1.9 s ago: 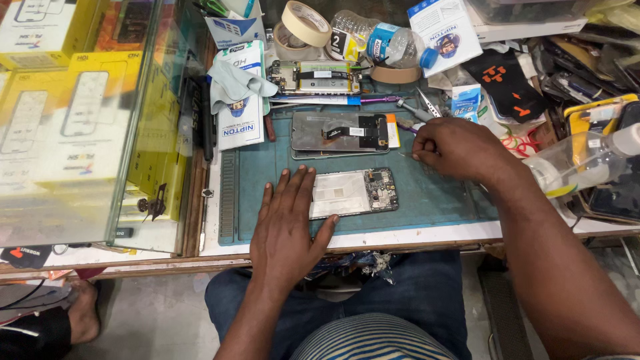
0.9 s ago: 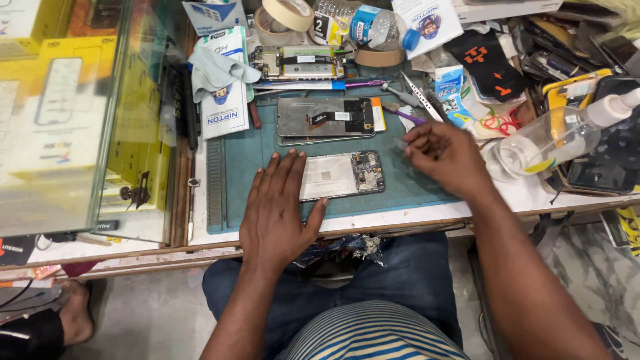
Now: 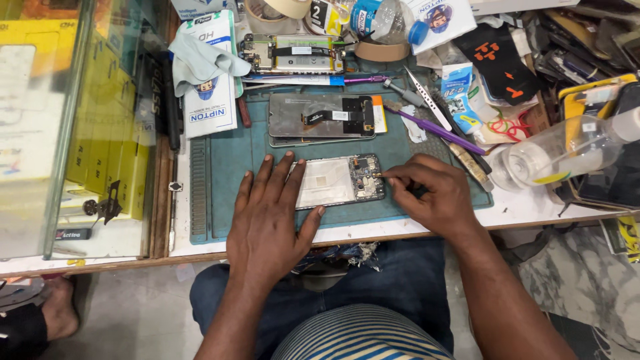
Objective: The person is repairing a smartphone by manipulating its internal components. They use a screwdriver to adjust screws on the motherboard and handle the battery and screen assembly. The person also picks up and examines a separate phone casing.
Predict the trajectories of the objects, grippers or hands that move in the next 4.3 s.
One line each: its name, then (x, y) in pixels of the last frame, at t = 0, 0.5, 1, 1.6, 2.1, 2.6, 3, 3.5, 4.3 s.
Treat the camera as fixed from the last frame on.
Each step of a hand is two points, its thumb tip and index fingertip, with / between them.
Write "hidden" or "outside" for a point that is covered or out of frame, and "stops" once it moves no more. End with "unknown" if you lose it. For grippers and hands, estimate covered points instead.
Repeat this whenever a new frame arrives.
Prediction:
thin metal blade: (378, 176) (379, 181) (409, 171) (422, 169) (422, 169) (422, 169) (422, 169) (422, 169) (416, 159)
black smartphone with working screen: (615, 165) (615, 165) (615, 165) (615, 165) (635, 142) (631, 142) (628, 144) (619, 155) (619, 155)
right hand: (391, 182)/(388, 173) (390, 187)/(388, 178) (413, 175)/(411, 162) (634, 150)/outside (627, 150)/outside (627, 148)/outside outside (581, 182)/(590, 169) (421, 164)/(428, 160)

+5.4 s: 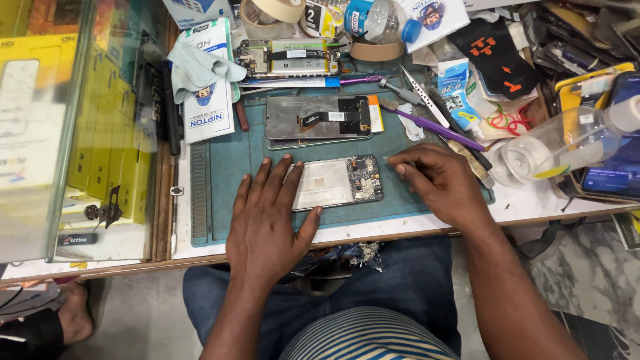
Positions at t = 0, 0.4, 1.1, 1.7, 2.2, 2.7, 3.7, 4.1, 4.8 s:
thin metal blade: (387, 161) (378, 194) (368, 199) (367, 200) (366, 200) (366, 202) (369, 202) (373, 201) (375, 200)
left hand: (315, 207)/(295, 163) (316, 207)/(295, 164) (317, 206)/(296, 164) (316, 207)/(296, 165) (316, 207)/(295, 165) (315, 207)/(295, 165) (367, 229)/(354, 177) stops
right hand: (399, 171)/(392, 162) (389, 197)/(386, 187) (379, 205)/(377, 194) (378, 207)/(375, 195) (376, 207)/(373, 195) (376, 208)/(372, 195) (381, 209)/(376, 197) (383, 207)/(379, 194) (386, 206)/(383, 194)

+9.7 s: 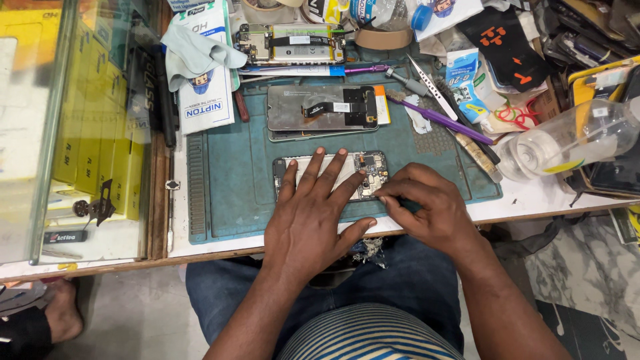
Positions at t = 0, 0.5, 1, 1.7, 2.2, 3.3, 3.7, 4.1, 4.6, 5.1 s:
thin metal blade: (374, 196) (372, 196) (372, 196) (370, 212) (387, 184) (385, 178) (386, 184) (384, 185) (383, 185) (380, 189)
left hand: (374, 223)/(358, 174) (374, 223)/(358, 174) (374, 222)/(357, 174) (365, 224)/(362, 212) (372, 226)/(350, 215) (371, 226)/(367, 193) stops
right hand: (383, 200)/(379, 190) (382, 200)/(377, 189) (383, 200)/(379, 189) (384, 219)/(377, 206) (396, 189)/(395, 181) (394, 187)/(392, 178) (395, 188)/(393, 179) (394, 189)/(392, 180) stops

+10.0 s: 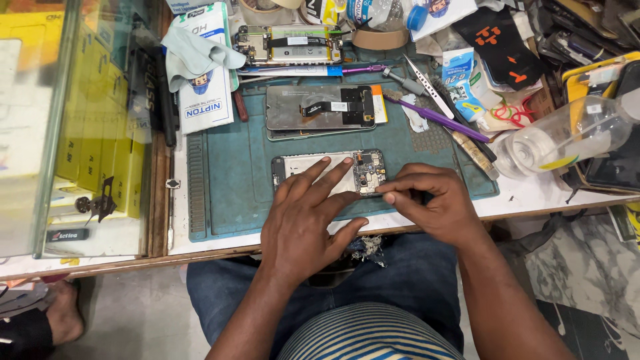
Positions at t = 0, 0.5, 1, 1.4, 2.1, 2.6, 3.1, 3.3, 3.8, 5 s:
thin metal blade: (373, 194) (362, 211) (394, 177) (387, 177) (381, 177) (380, 184) (380, 183) stops
left hand: (365, 223)/(354, 200) (357, 218)/(350, 209) (355, 232)/(358, 223) (359, 235)/(345, 230) (369, 234)/(359, 193) (372, 232)/(359, 193) (381, 246)/(357, 184) (381, 247)/(360, 181) (381, 246)/(357, 186) (379, 245)/(360, 189)
right hand: (387, 198)/(380, 188) (372, 212)/(363, 203) (406, 178)/(403, 173) (398, 182)/(395, 173) (390, 185)/(389, 177) (390, 187)/(388, 179) (388, 186)/(387, 178) (388, 188)/(386, 180) (388, 183)/(386, 175) (388, 183)/(383, 174)

